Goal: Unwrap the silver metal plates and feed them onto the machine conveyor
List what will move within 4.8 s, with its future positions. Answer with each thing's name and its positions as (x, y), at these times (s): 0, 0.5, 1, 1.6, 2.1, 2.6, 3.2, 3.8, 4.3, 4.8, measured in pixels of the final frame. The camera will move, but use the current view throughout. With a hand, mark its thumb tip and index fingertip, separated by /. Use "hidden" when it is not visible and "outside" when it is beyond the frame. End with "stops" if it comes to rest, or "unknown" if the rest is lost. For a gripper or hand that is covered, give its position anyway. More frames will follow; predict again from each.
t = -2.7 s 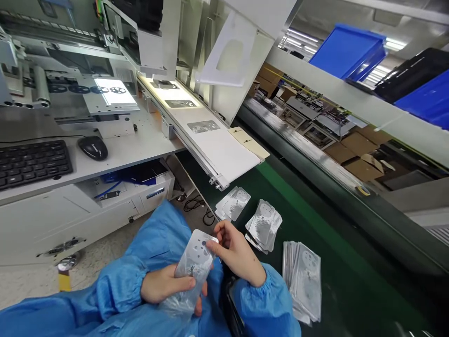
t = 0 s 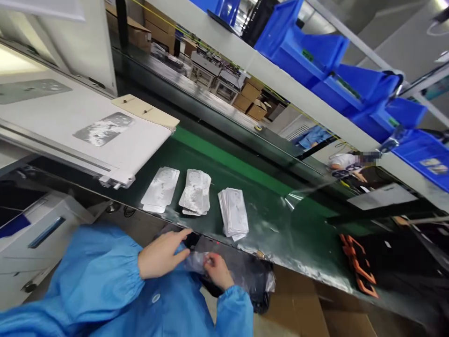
silver metal plate: (236, 212) (239, 212) (243, 206) (234, 212) (221, 209) (187, 224) (125, 290) (136, 131) (125, 135) (109, 131)
silver metal plate: hidden hidden hidden (239, 214) (244, 216) hidden hidden (124, 265) (122, 260) (121, 256)
clear plastic sleeves: (198, 261) (227, 268) hidden hidden hidden hidden hidden hidden hidden hidden
clear plastic sleeves: hidden hidden (241, 209) (231, 216) (218, 214) (183, 234) (125, 305) (104, 282) (103, 275) (103, 269)
left hand: (194, 249)/(198, 232) (234, 220)/(228, 218) (237, 216)/(235, 212) (231, 220)/(235, 216) (226, 221)/(229, 206) (198, 218)/(202, 217) (135, 305)/(158, 302) (101, 307)/(134, 293) unknown
right hand: (201, 260)/(197, 266) (240, 259)/(241, 258) (259, 218)/(255, 215) (244, 210)/(250, 210) (250, 208)/(251, 211) (201, 225)/(204, 225) (134, 250)/(148, 250) (139, 110)/(145, 115) (111, 138)/(117, 128) (95, 140)/(100, 131)

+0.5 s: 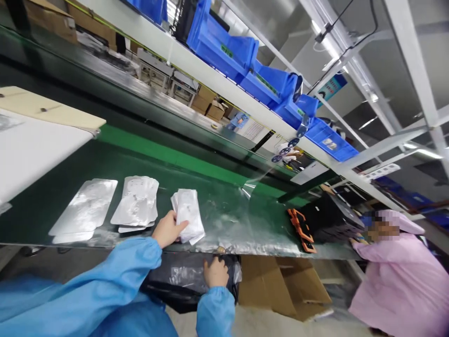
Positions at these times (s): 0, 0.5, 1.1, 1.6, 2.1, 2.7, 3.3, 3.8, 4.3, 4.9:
silver metal plate: (189, 213) (190, 205) (175, 215) (154, 216) (103, 248) outside (15, 135) outside outside outside
silver metal plate: hidden hidden (194, 214) (198, 215) hidden hidden outside outside outside (66, 231)
clear plastic sleeves: hidden (189, 210) (174, 220) (152, 223) (99, 262) outside outside outside outside outside
left hand: (186, 222)/(180, 223) (184, 218)/(184, 214) (173, 225)/(180, 219) (159, 228)/(167, 210) (121, 235)/(134, 231) outside outside unknown
right hand: (199, 262)/(201, 260) (207, 214)/(206, 212) (196, 209)/(203, 208) (200, 206)/(204, 208) (126, 243)/(132, 241) outside/(24, 309) (7, 103)/(24, 111) outside outside (62, 194)/(71, 200)

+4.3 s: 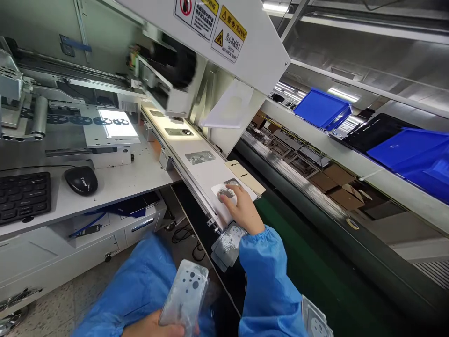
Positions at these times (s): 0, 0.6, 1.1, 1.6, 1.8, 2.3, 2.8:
silver metal plate: (184, 298) (226, 263) (228, 244) stops
clear plastic sleeves: (182, 305) outside outside hidden hidden hidden hidden
left hand: (185, 329)/(197, 327) outside outside outside outside outside outside
right hand: (222, 195)/(223, 188) (244, 242)/(244, 248) (241, 281)/(241, 255) outside outside outside outside

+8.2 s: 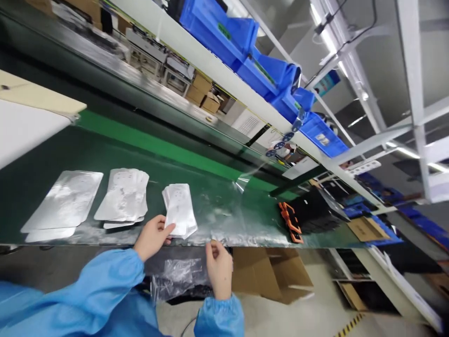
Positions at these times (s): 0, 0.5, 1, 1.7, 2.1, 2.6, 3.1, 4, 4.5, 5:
silver metal plate: (180, 209) (128, 245) (69, 237) outside outside outside outside outside stops
silver metal plate: hidden (183, 208) (142, 230) (70, 295) outside outside outside outside (65, 197) (65, 197)
clear plastic sleeves: hidden (130, 253) (72, 245) outside outside outside outside outside outside (143, 282)
left hand: (179, 224)/(170, 226) (137, 257)/(142, 237) (89, 243)/(111, 222) outside outside outside outside outside outside (122, 298)/(128, 279)
right hand: (207, 243)/(204, 250) (188, 213)/(193, 211) (146, 234)/(149, 231) outside/(9, 301) outside outside outside outside (75, 163)/(79, 164) (156, 266)/(151, 263)

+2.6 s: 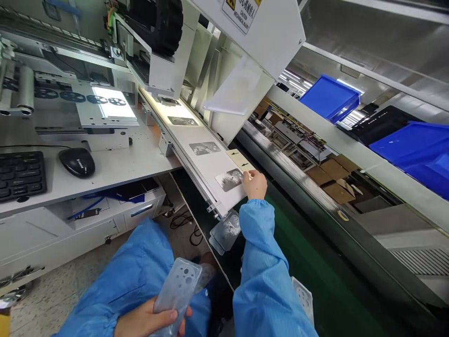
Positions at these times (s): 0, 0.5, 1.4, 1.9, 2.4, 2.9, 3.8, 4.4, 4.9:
silver metal plate: (176, 295) (180, 293) (193, 294) (227, 230) stops
silver metal plate: hidden hidden hidden hidden (296, 322) (295, 316) (328, 329) (270, 322) (193, 329)
clear plastic sleeves: (173, 303) (177, 302) (186, 314) (182, 317) outside outside hidden hidden hidden
clear plastic sleeves: hidden hidden hidden hidden hidden hidden hidden (273, 334) outside
left hand: (177, 309)/(188, 311) (181, 311)/(192, 312) (203, 310)/(211, 314) (196, 317)/(193, 317) outside outside outside/(289, 335) (296, 302)/(301, 313) outside
right hand: (245, 172)/(247, 172) (223, 181)/(226, 180) (219, 257)/(216, 266) (248, 217)/(247, 217) outside outside outside outside (213, 291)/(214, 300)

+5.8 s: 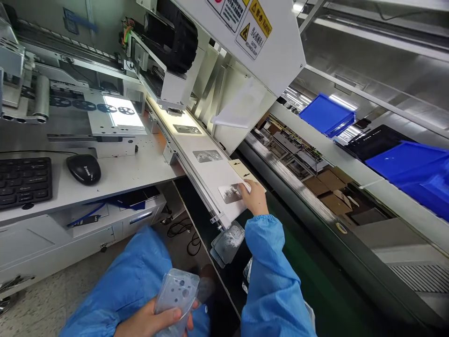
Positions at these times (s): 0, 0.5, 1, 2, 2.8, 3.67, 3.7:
silver metal plate: (174, 301) (179, 303) (215, 290) (266, 272) (269, 275) stops
clear plastic sleeves: (172, 308) (178, 309) (184, 330) outside outside hidden hidden
right hand: (239, 185)/(242, 182) (228, 194)/(228, 186) (220, 233)/(217, 225) (281, 271)/(276, 261) outside outside outside

